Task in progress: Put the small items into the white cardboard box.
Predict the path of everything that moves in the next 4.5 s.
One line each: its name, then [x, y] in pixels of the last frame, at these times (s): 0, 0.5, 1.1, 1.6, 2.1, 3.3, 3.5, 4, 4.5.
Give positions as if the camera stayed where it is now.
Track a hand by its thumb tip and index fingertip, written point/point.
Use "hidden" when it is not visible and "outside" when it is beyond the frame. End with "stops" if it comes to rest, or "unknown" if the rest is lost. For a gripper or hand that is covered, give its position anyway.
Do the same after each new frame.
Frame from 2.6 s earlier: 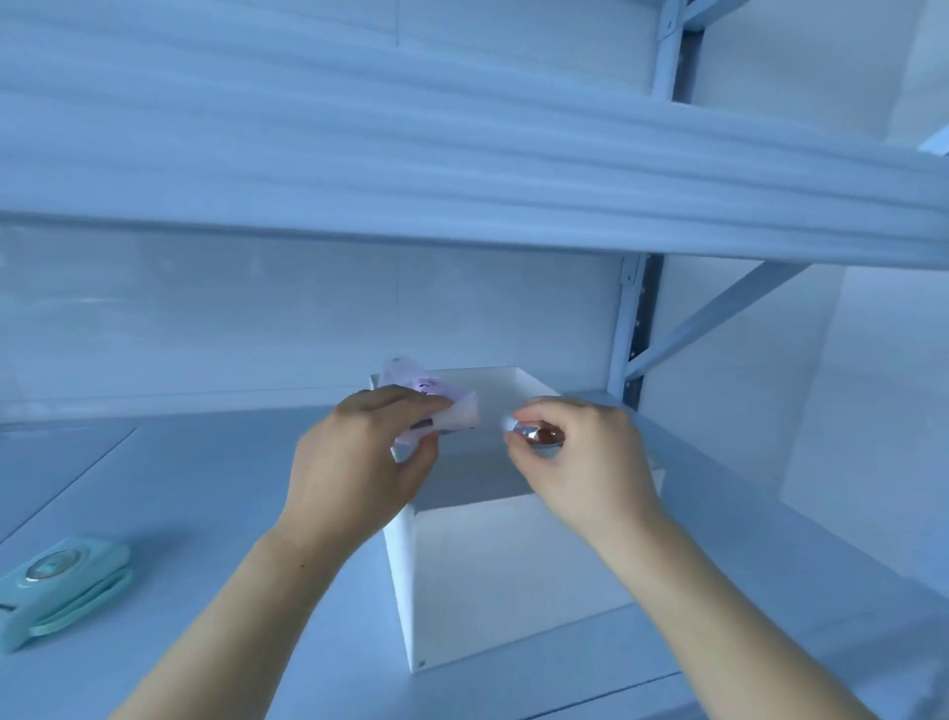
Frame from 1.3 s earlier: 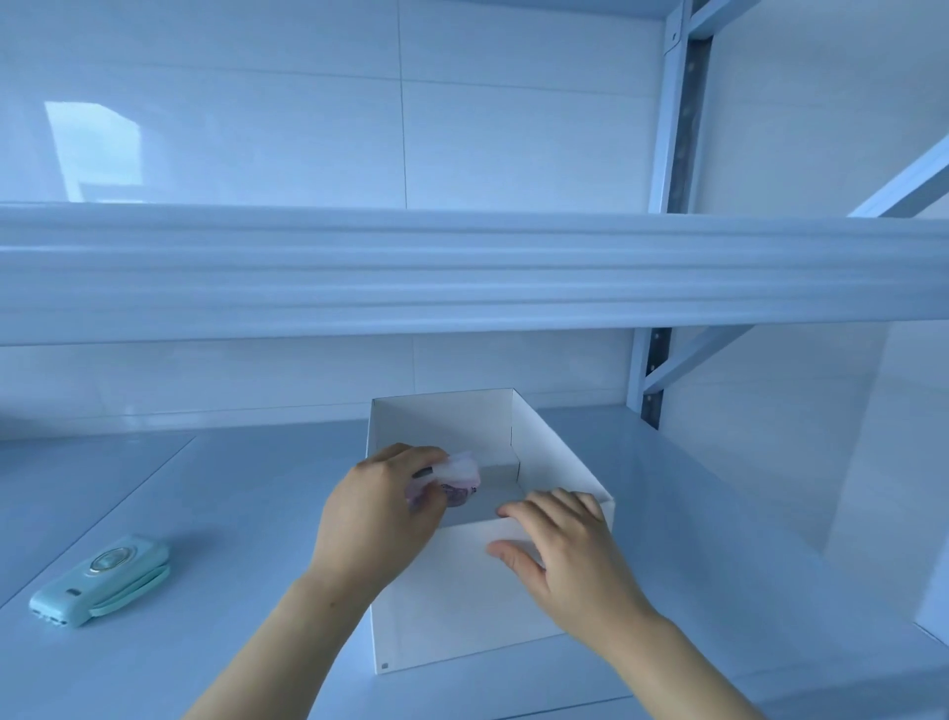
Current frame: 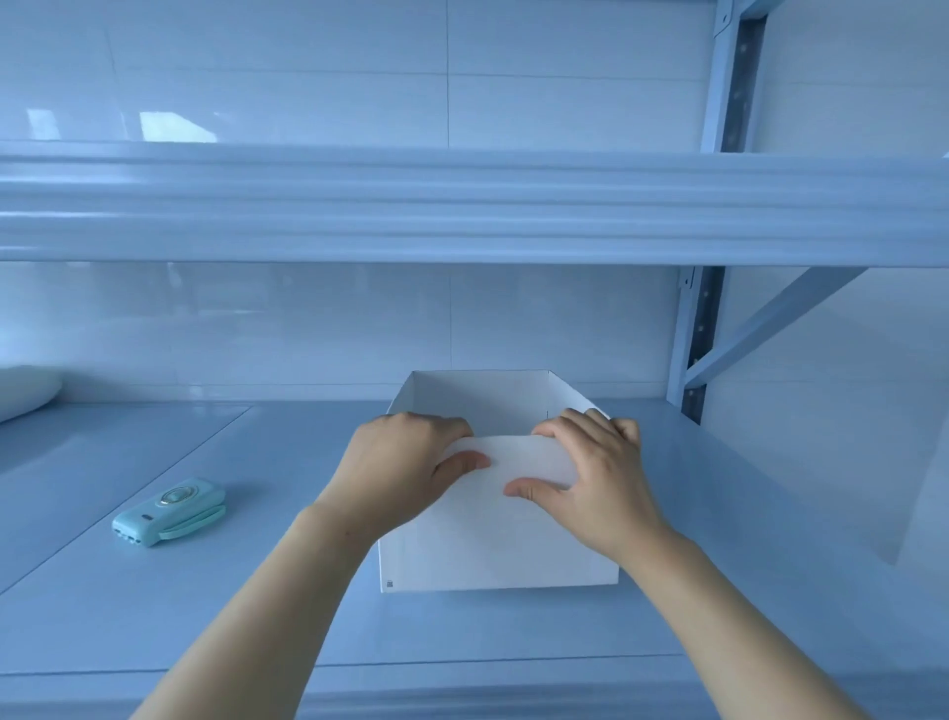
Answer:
white cardboard box: [500, 482] [484, 493] [533, 486] [533, 486] [533, 486] [496, 525] [499, 561] [498, 566] [486, 554]
light purple packet: hidden hidden hidden hidden hidden hidden [481, 595] [519, 640] [549, 659]
teal power bank with strap: [171, 511] [171, 511] [171, 511] [171, 511] [198, 469] [444, 444] [453, 498] [475, 581] [501, 654]
left hand: [487, 450]/[470, 448] [460, 495]/[452, 473] [221, 508]/[232, 468] [158, 530]/[171, 487] [198, 482]/[219, 445] [443, 458]/[459, 419] [453, 514]/[469, 469] [478, 608]/[491, 547] [515, 719]/[480, 674]
right hand: [499, 484]/[533, 444] [472, 504]/[497, 476] [235, 500]/[238, 465] [185, 514]/[198, 486] [234, 480]/[240, 452] [460, 581]/[487, 529] [443, 678]/[480, 600] outside/[589, 717] outside

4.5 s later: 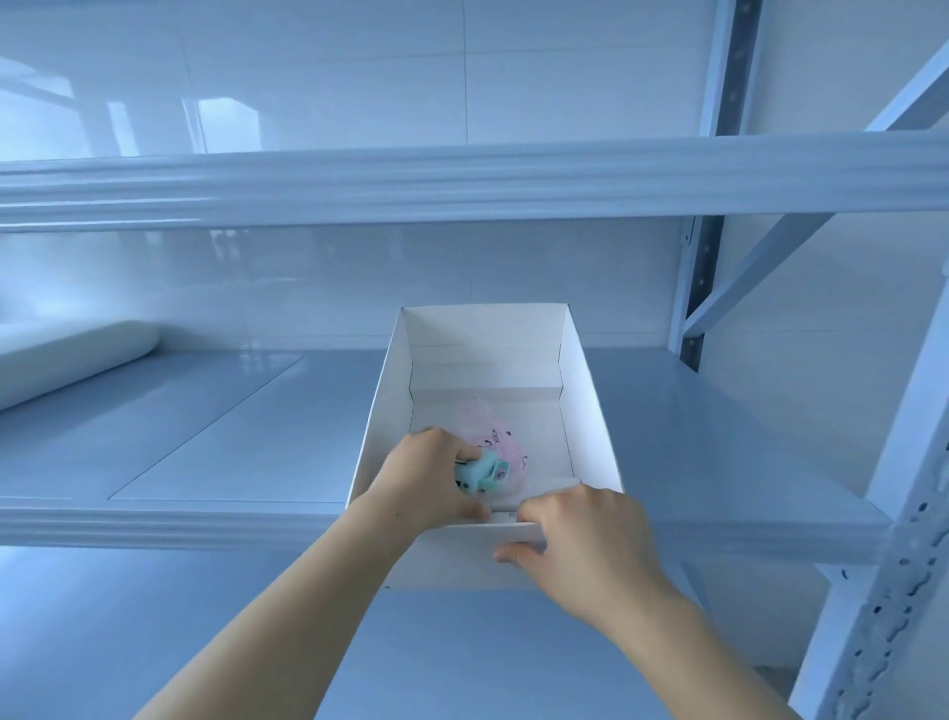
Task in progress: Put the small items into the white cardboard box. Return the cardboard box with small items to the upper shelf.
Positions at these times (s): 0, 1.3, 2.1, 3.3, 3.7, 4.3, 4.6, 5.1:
white cardboard box: [486, 445] [498, 465] [504, 460] [714, 556] [921, 612] outside outside outside
left hand: [486, 505]/[465, 481] [487, 516]/[463, 480] [462, 529]/[462, 454] outside unknown
right hand: [487, 547]/[557, 550] [495, 504]/[529, 474] [503, 518]/[538, 463] outside unknown

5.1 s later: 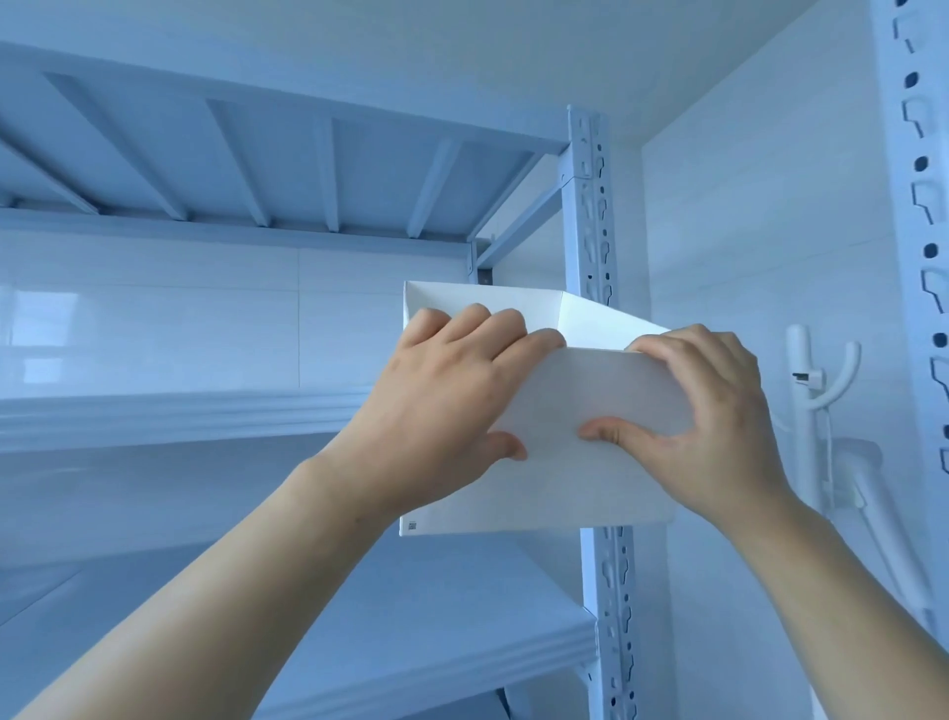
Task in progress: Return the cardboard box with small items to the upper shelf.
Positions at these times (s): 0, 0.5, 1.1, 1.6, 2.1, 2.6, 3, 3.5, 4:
white cardboard box: [534, 408] [533, 369] [473, 374] [474, 356] [490, 330] [481, 333] [483, 335] [493, 338] [495, 338]
left hand: [516, 450]/[539, 337] [504, 422]/[524, 322] [452, 420]/[467, 336] [464, 349]/[464, 292] [475, 309]/[475, 263] [473, 355]/[477, 313] [478, 356]/[478, 318] [479, 359]/[493, 328] [496, 367]/[499, 329]
right hand: [576, 420]/[626, 354] [560, 393]/[602, 335] [495, 399]/[529, 347] [493, 360]/[512, 300] [511, 315]/[515, 269] [497, 346]/[498, 307] [497, 348]/[499, 312] [512, 341]/[512, 312] [510, 350]/[512, 318]

